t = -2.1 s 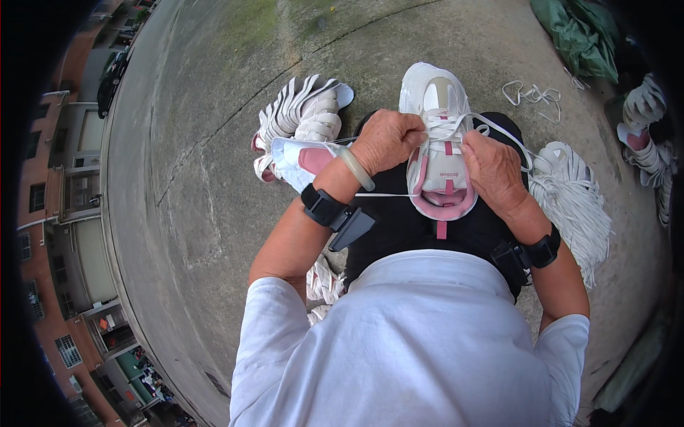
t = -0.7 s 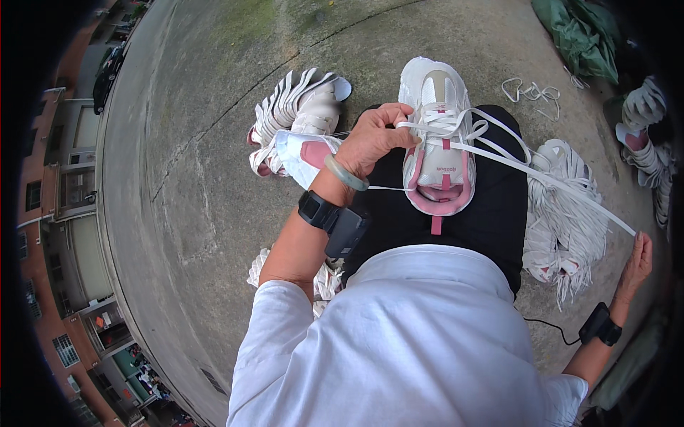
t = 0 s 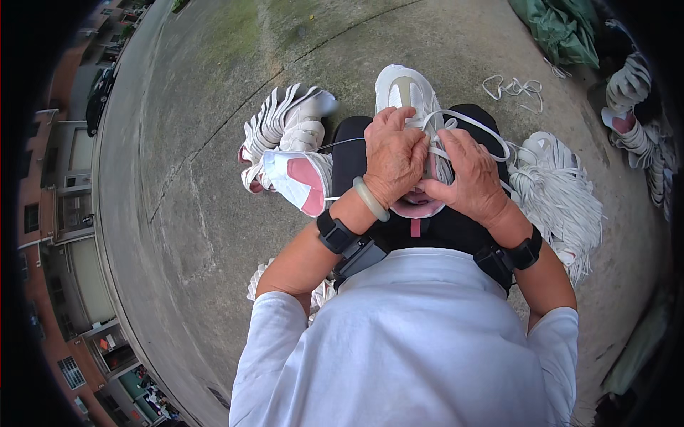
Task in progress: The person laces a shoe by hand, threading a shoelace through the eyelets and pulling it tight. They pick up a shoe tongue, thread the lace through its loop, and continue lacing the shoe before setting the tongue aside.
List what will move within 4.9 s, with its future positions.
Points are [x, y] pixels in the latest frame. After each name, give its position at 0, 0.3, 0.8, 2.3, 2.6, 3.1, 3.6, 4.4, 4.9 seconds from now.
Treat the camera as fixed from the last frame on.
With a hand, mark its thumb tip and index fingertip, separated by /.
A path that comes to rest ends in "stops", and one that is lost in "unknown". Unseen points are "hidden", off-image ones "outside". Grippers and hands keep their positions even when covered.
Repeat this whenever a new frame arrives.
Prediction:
white flat shoelace: [434, 122] [429, 123] [429, 122] [415, 133] [417, 137] [415, 139] [410, 119] [413, 117] [414, 123]
left hand: [423, 144]/[422, 137] [417, 145]/[418, 141] [423, 152]/[422, 142] [395, 151]/[387, 149] [363, 195]/[357, 196] [376, 222]/[366, 223] [390, 192]/[402, 180] [376, 135]/[388, 126] [389, 135]/[391, 135]
right hand: [437, 178]/[449, 137] [443, 156]/[441, 137] [444, 153]/[440, 134] [433, 166]/[461, 127] [433, 168]/[458, 129] [432, 169]/[448, 134] [428, 149]/[440, 126] [463, 68]/[413, 81] unknown

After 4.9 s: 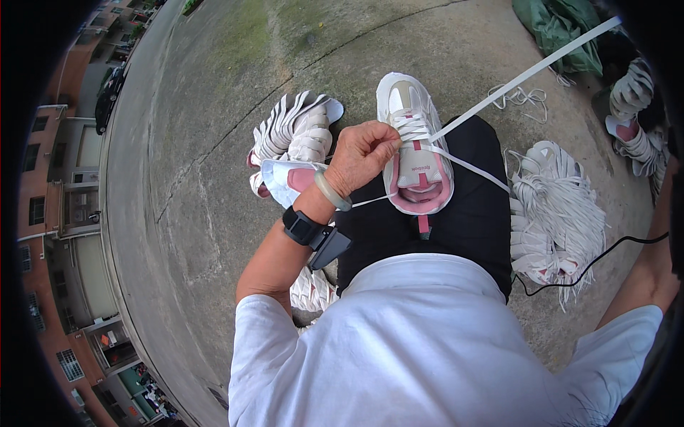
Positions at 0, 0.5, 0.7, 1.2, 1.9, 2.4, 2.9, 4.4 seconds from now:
left hand: [396, 144]/[397, 144] [408, 164]/[393, 157] [403, 164]/[394, 154] [394, 161]/[408, 151] [396, 162]/[410, 151] [395, 163]/[409, 152] [400, 157]/[409, 144] [353, 147]/[348, 148]

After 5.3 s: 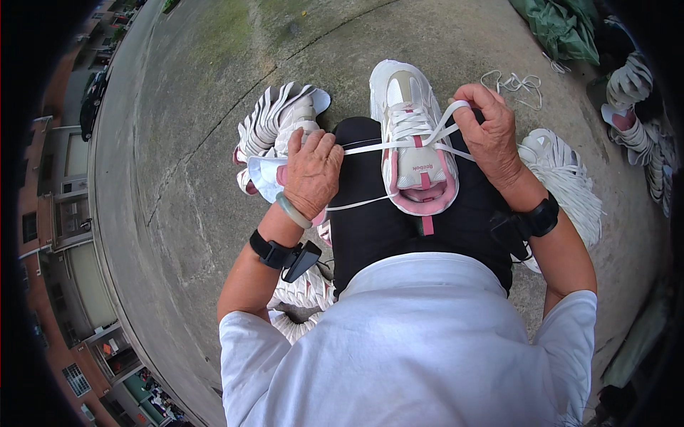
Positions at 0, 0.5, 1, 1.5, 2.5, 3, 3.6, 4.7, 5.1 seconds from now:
left hand: [332, 159]/[335, 149] [204, 200]/[203, 192] [192, 223]/[192, 225] [231, 218]/[232, 239] [358, 132]/[354, 154] [362, 142]/[369, 157] [364, 146]/[369, 142] [371, 145]/[374, 138] [382, 139]/[385, 133]
right hand: [459, 107]/[461, 99] [472, 152]/[474, 148] [521, 166]/[519, 152] [620, 147]/[617, 148] [438, 123]/[430, 124] [435, 133]/[430, 131] [437, 138]/[437, 134] [436, 140]/[436, 138] [446, 146]/[453, 142]

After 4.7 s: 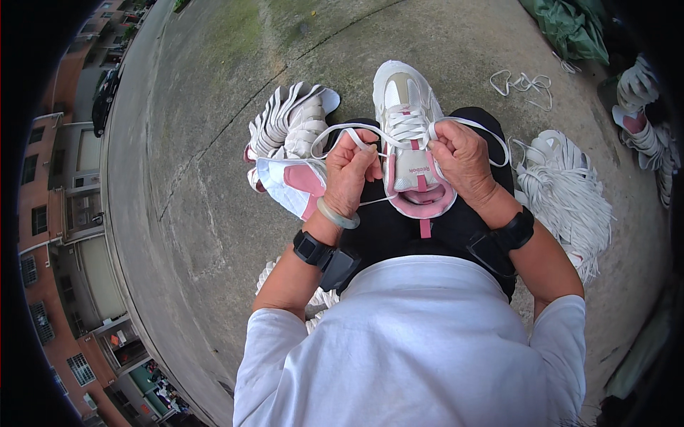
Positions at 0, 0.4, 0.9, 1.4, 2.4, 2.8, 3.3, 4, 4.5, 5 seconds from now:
white flat shoelace: [409, 131] [414, 128] [409, 126] [409, 127] [414, 131] [409, 134] [415, 133] [422, 131] [425, 131] [428, 136]
left hand: [373, 146]/[377, 139] [385, 141]/[387, 135] [395, 143]/[393, 135] [395, 137]/[393, 140] [376, 129]/[377, 127] [348, 114]/[364, 145] [389, 130]/[394, 137] [419, 158]/[420, 147] [421, 154]/[424, 141] [416, 166]/[415, 154]
right hand: [438, 142]/[438, 140] [448, 148]/[456, 144] [412, 159]/[414, 156] [418, 156]/[420, 156] [499, 180]/[499, 163] [476, 178]/[474, 166] [544, 211]/[546, 196] [438, 164]/[437, 141] [444, 156]/[435, 140] [443, 162]/[444, 142]

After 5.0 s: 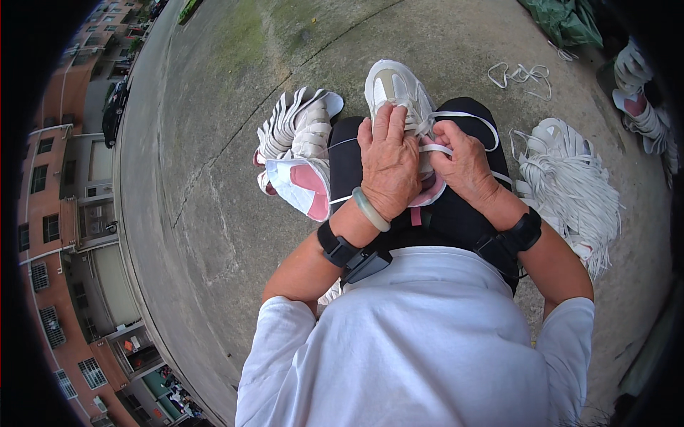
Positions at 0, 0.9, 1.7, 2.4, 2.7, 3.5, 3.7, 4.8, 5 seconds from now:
white flat shoelace: [419, 126] [407, 129] [404, 130] [400, 135] [405, 134] [403, 132] stops
left hand: [409, 155]/[407, 143] [378, 153]/[375, 146] [379, 193]/[376, 192] [282, 226]/[283, 222] [243, 223]/[242, 223] [344, 163]/[345, 184] [376, 164]/[377, 180] [376, 158]/[378, 161] [377, 156]/[380, 160]
right hand: [436, 150]/[436, 131] [439, 126]/[443, 122] [435, 123]/[431, 137] [565, 158]/[564, 151] [626, 167]/[625, 159] [480, 141]/[479, 149] [447, 146]/[442, 150] [441, 152]/[441, 152] [433, 141]/[443, 148]

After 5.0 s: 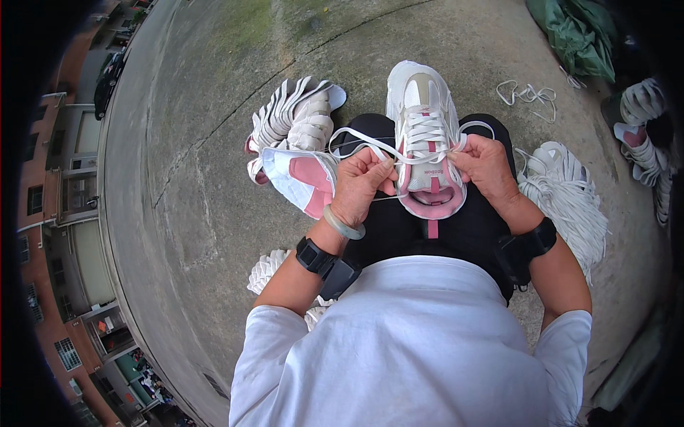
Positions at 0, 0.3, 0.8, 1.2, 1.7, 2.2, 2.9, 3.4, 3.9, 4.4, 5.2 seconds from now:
white flat shoelace: [425, 138] [428, 140] [424, 132] [421, 132] [422, 129] [430, 139] [426, 140] [426, 138] [438, 134] [436, 132] [412, 141]
left hand: [390, 161]/[393, 166] [398, 160]/[402, 163] [409, 157]/[408, 164] [401, 170]/[393, 160] [411, 177]/[408, 155] [405, 175]/[407, 156] [385, 157]/[386, 153] [397, 148]/[405, 159] [432, 168]/[429, 157] [434, 168]/[439, 154] [285, 201]/[287, 198]
right hand: [448, 153]/[457, 162] [456, 174]/[464, 177] [428, 161]/[427, 161] [420, 163]/[419, 159] [413, 163]/[418, 163] [549, 211]/[550, 209] [475, 194]/[474, 169] [510, 207]/[512, 205] [456, 182]/[466, 164] [447, 172]/[448, 153] [445, 176]/[451, 151]

